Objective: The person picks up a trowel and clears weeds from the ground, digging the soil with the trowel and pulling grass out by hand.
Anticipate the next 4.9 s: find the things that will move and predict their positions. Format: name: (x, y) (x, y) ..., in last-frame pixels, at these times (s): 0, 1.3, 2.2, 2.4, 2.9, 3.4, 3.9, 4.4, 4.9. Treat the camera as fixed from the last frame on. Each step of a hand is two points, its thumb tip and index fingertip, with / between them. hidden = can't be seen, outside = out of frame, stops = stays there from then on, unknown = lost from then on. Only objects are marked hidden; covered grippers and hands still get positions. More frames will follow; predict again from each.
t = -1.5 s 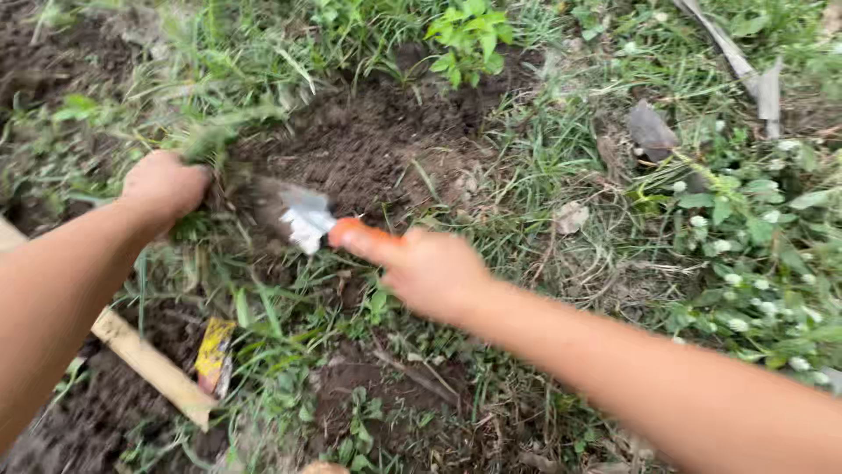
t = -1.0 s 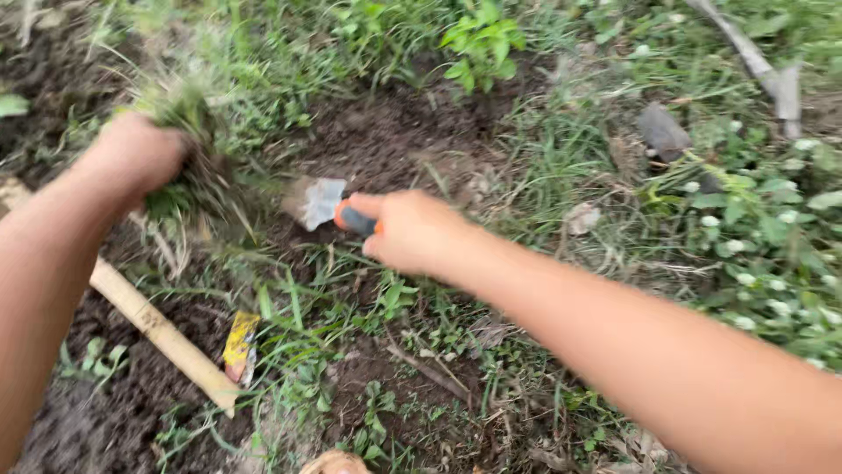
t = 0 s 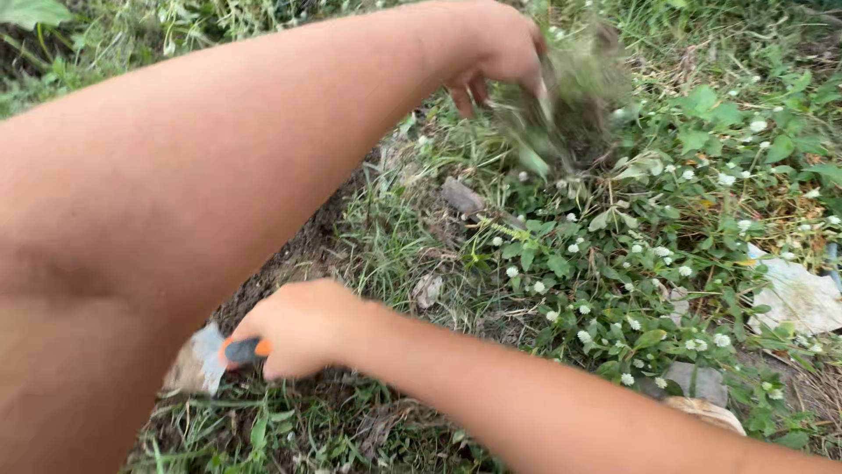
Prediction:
trowel with orange and black handle: (224, 355) (99, 387) (127, 375) (141, 359) (101, 310) (116, 320) (87, 372) (73, 353) (126, 405)
bunch of grass and weeds: hidden (100, 353) (85, 311) (88, 311) (71, 296) (66, 374) (74, 374) (48, 396) (77, 384)
left hand: (537, 80)/(528, 46) (98, 327)/(40, 339) (94, 319)/(101, 316) (91, 324)/(90, 321) (76, 297)/(55, 303) (94, 367)/(25, 369) (97, 357)/(80, 375) (67, 375)/(68, 385) (86, 376)/(89, 381)
right hand: (279, 370)/(232, 359) (160, 415)/(102, 396) (187, 429)/(135, 386) (209, 416)/(156, 371) (157, 333)/(120, 288) (191, 324)/(173, 279) (146, 379)/(130, 357) (158, 359)/(85, 342) (180, 429)/(126, 401)

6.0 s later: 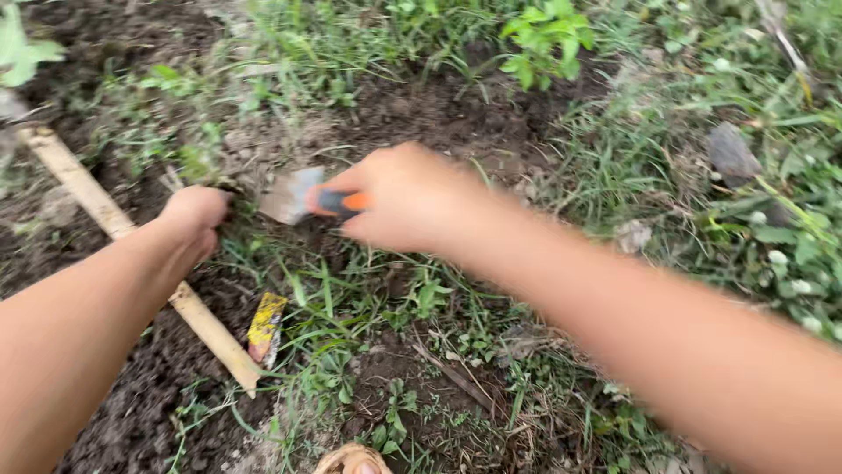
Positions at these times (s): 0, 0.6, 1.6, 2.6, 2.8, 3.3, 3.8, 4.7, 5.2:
trowel with orange and black handle: (313, 199) (369, 152) (367, 123) (382, 160) (405, 156) (389, 147) (414, 158) (525, 107) (562, 115)
bunch of grass and weeds: (217, 191) (185, 111) (256, 99) (329, 91) (338, 90) (333, 96) (314, 128) (389, 119) (401, 117)
left hand: (229, 194)/(232, 197) (185, 133)/(178, 108) (251, 104)/(245, 108) (345, 105)/(335, 83) (340, 103)/(331, 92) (341, 106)/(331, 107) (315, 148)/(303, 154) (386, 140)/(385, 149) (409, 110)/(394, 117)
right hand: (374, 237)/(331, 197) (414, 205)/(382, 142) (413, 173)/(385, 124) (400, 224)/(396, 167) (437, 215)/(426, 156) (411, 213)/(398, 157) (447, 221)/(444, 149) (552, 130)/(555, 123) (621, 137)/(572, 105)

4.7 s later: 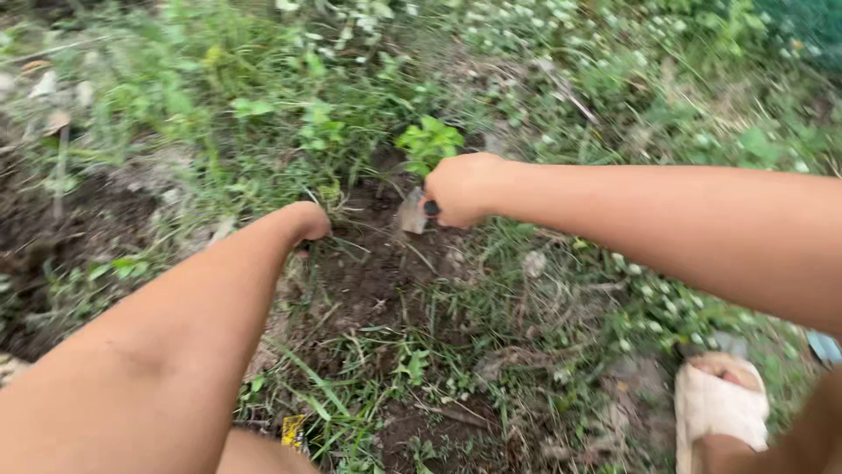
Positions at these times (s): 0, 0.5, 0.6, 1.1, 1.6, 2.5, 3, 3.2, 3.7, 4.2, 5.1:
trowel with orange and black handle: (424, 208) (451, 199) (447, 188) (435, 186) (484, 132) (485, 122) (509, 127) (499, 119) (485, 128) (504, 123) (449, 138)
bunch of grass and weeds: (322, 221) (332, 217) (320, 218) (278, 206) (345, 179) (396, 127) (353, 143) (342, 171) (335, 187) (341, 195) (367, 152)
left hand: (325, 239)/(326, 246) (337, 210)/(326, 218) (331, 210)/(315, 218) (286, 207)/(264, 202) (355, 177)/(344, 177) (406, 132)/(398, 139) (357, 134)/(359, 139) (353, 176)/(350, 169) (337, 158)/(334, 177) (329, 187)/(321, 193) (369, 146)/(362, 155)
right hand: (446, 219)/(447, 212) (493, 205)/(456, 189) (495, 197)/(456, 186) (491, 189)/(447, 182) (537, 158)/(514, 130) (537, 148)/(513, 126) (562, 143)/(531, 128) (546, 138)/(519, 114) (524, 145)/(508, 118) (539, 125)/(518, 106) (492, 146)/(473, 130)

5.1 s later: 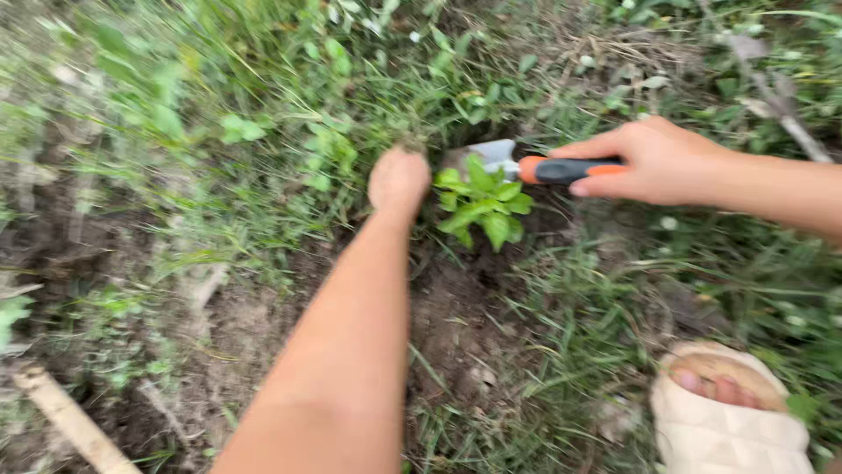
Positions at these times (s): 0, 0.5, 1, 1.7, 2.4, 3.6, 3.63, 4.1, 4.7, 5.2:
trowel with orange and black handle: (524, 170) (625, 159) (574, 160) (608, 131) (495, 157) (469, 140) (469, 142) (493, 148) (471, 107) (439, 188)
bunch of grass and weeds: (408, 158) (313, 217) (407, 152) (313, 213) (373, 170) (364, 199) (368, 193) (322, 215) (329, 236) (330, 278)
left hand: (410, 153)/(404, 158) (308, 174)/(313, 183) (398, 153)/(397, 139) (311, 192)/(313, 183) (399, 193)/(388, 182) (347, 195)/(343, 183) (357, 195)/(349, 186) (314, 198)/(310, 192) (306, 210)/(313, 201) (314, 245)/(302, 234)
right hand: (596, 200)/(571, 161) (685, 193)/(650, 140) (652, 206)/(615, 159) (699, 168)/(655, 122) (558, 172)/(526, 140) (567, 130)/(540, 100) (550, 143)/(526, 113) (571, 176)/(533, 138) (559, 169)/(539, 104) (500, 278)/(481, 206)

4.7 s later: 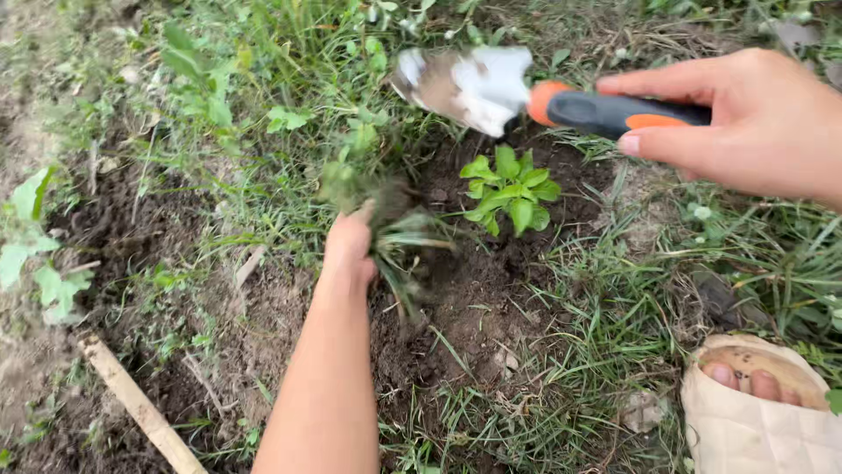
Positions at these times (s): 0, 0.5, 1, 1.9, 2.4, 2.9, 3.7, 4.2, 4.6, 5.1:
trowel with orange and black handle: (534, 101) (500, 180) (494, 203) (490, 263) (542, 190) (493, 215) (588, 284) (574, 261) (548, 287) (732, 148)
bunch of grass and weeds: (388, 230) (387, 270) (388, 264) (362, 235) (385, 178) (415, 169) (421, 230) (416, 239) (357, 277) outside
left hand: (369, 205)/(375, 198) (375, 238)/(363, 228) (367, 249)/(361, 237) (331, 230)/(338, 226) (377, 172)/(374, 152) (410, 155)/(407, 156) (444, 228)/(415, 227) (415, 238)/(413, 236) (346, 266)/(343, 261) (569, 12)/outside
right hand: (626, 160)/(605, 96) (559, 269)/(542, 198) (544, 303)/(527, 232) (546, 321)/(516, 247) (599, 226)/(570, 186) (529, 280)/(494, 212) (701, 329)/(639, 276) (658, 306)/(615, 254) (634, 326)/(586, 276) outside/(812, 166)

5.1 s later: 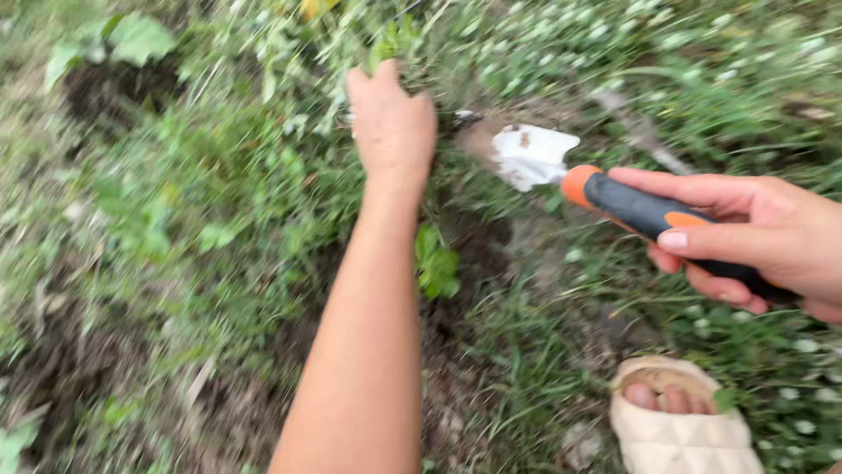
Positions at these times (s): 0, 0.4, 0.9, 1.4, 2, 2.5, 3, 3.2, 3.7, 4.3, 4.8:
trowel with orange and black handle: (570, 182) outside (497, 152) (396, 268) (410, 334) (377, 327) (452, 281) (446, 282) (368, 341) (375, 318) (407, 305)
small grass tuft with muddy roots: hidden hidden hidden (280, 306) (318, 283) (314, 286) (317, 344) (291, 330) (313, 285) (278, 335) (218, 347)
left hand: (420, 97)/(397, 75) (541, 144)/(511, 126) (335, 224)/(320, 228) (287, 330)/(263, 332) (311, 293)/(313, 298) (313, 297)/(315, 302) (300, 346)/(307, 343) (281, 330)/(276, 329) (303, 282)/(300, 284) (270, 328)/(273, 325) (233, 326)/(237, 325)
right hand: (661, 238)/(631, 185) (817, 180)/(803, 110) (587, 204)/(557, 143) (480, 299)/(442, 243) (482, 379)/(434, 321) (441, 365)/(387, 317) (547, 312)/(497, 261) (505, 301)/(469, 270) (428, 374)/(373, 326) (435, 322)/(410, 295) (477, 320)/(438, 281)

